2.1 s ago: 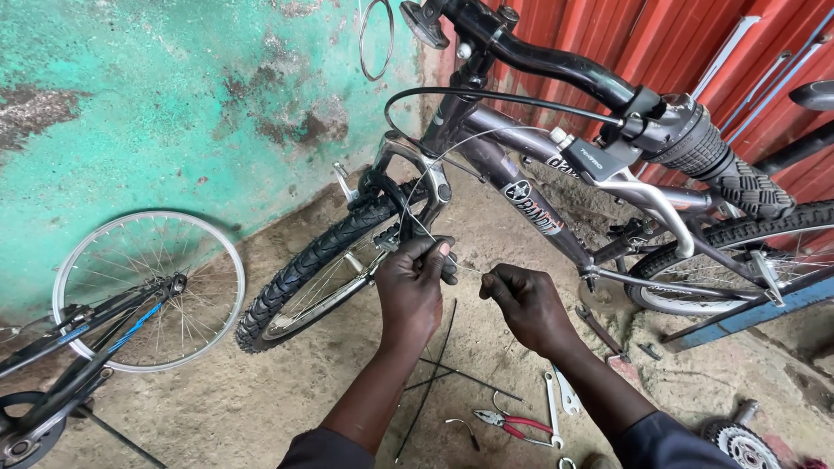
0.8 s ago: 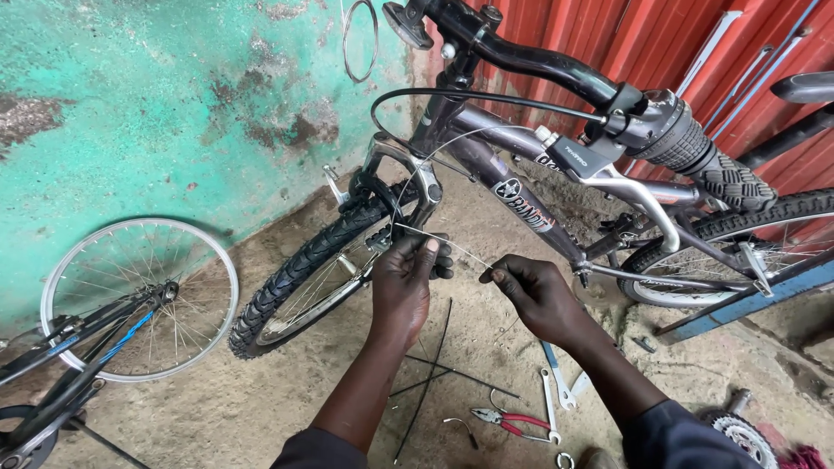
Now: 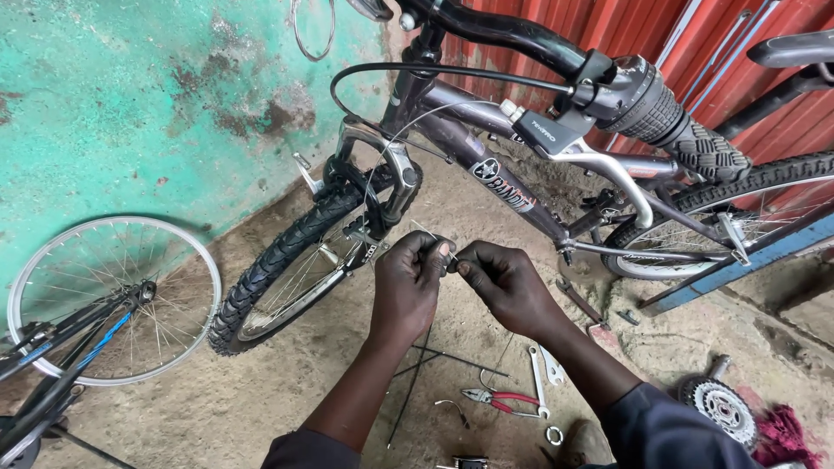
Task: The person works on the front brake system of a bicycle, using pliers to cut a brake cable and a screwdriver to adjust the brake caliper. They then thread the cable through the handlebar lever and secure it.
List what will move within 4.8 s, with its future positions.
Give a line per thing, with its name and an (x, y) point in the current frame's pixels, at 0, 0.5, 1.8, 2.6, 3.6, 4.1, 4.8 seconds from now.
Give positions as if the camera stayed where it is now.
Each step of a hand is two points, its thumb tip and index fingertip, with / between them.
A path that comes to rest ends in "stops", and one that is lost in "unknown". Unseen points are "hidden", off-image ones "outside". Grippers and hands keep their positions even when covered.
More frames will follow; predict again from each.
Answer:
left hand: (441, 246)/(451, 251) (445, 253)/(448, 264) (445, 249)/(452, 258) (433, 240)/(443, 239) (443, 257)/(446, 266) (448, 259)/(448, 269) (442, 248)/(447, 256)
right hand: (461, 265)/(459, 284) (455, 271)/(459, 302) (457, 272)/(449, 294) (472, 265)/(463, 273) (467, 276)/(465, 288) (465, 278)/(458, 289) (475, 270)/(466, 283)

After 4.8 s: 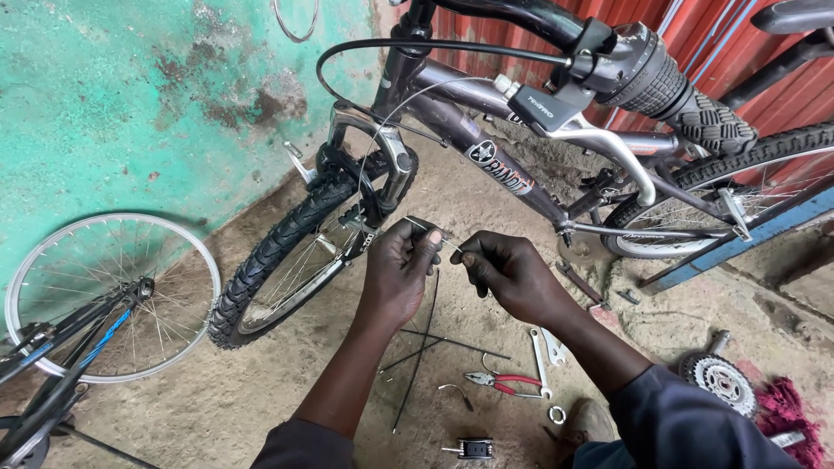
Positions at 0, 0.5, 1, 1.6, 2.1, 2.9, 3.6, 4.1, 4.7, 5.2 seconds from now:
thin silver brake cable: (451, 241) (450, 254) (447, 261) (447, 262) (442, 249) (448, 259) (441, 257) (429, 227) (459, 256) (453, 256)
left hand: (434, 234)/(441, 242) (438, 238)/(441, 256) (437, 239)/(439, 262) (437, 240)/(440, 260) (427, 231)/(440, 240) (438, 244)/(439, 276) (435, 245)/(434, 276) (346, 215)/(376, 243) (447, 246)/(456, 259) (452, 245)/(450, 262)
right hand: (469, 256)/(460, 270) (457, 265)/(459, 278) (451, 269)/(455, 284) (450, 273)/(453, 289) (463, 260)/(455, 273) (453, 267)/(447, 279) (452, 265)/(453, 282) (491, 241)/(486, 256) (470, 254)/(476, 282) (464, 261)/(467, 285)

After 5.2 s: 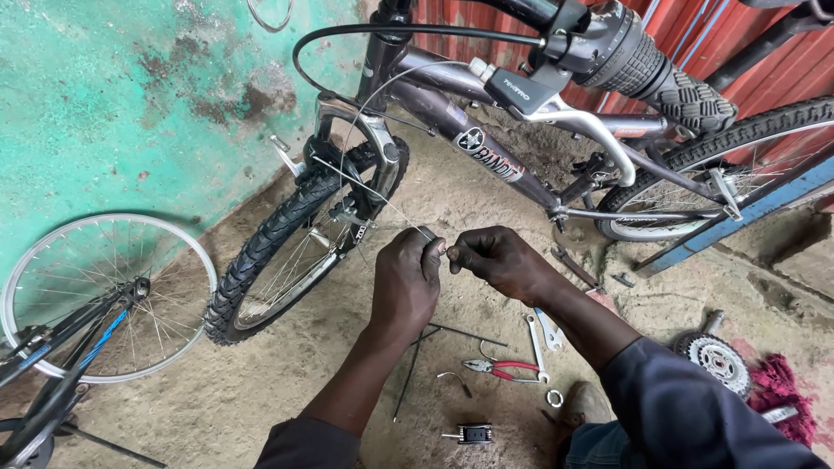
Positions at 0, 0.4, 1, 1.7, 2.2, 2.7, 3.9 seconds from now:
left hand: (441, 237)/(439, 254) (449, 252)/(441, 259) (429, 241)/(436, 253) (431, 249)/(435, 263) (413, 241)/(439, 254) (421, 244)/(438, 249) (401, 231)/(412, 212)

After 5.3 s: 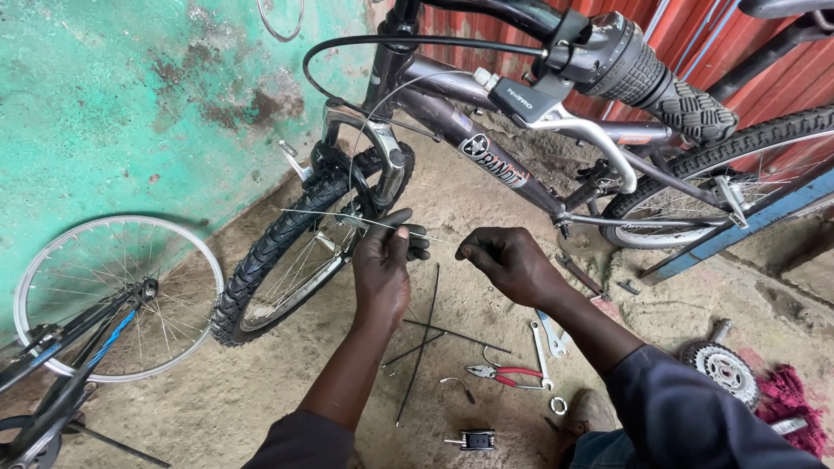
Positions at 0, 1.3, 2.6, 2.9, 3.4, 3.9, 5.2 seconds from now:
left hand: (401, 230)/(409, 211) (364, 221)/(385, 209) (414, 233)/(419, 224) (429, 241)/(438, 233) (418, 237)/(427, 222) (427, 236)/(436, 228) (438, 242)/(445, 235)
right hand: (468, 248)/(469, 268) (459, 251)/(457, 264) (466, 246)/(463, 264) (465, 243)/(467, 263) (459, 249)/(455, 275) (462, 243)/(451, 254) (451, 258)/(453, 262)

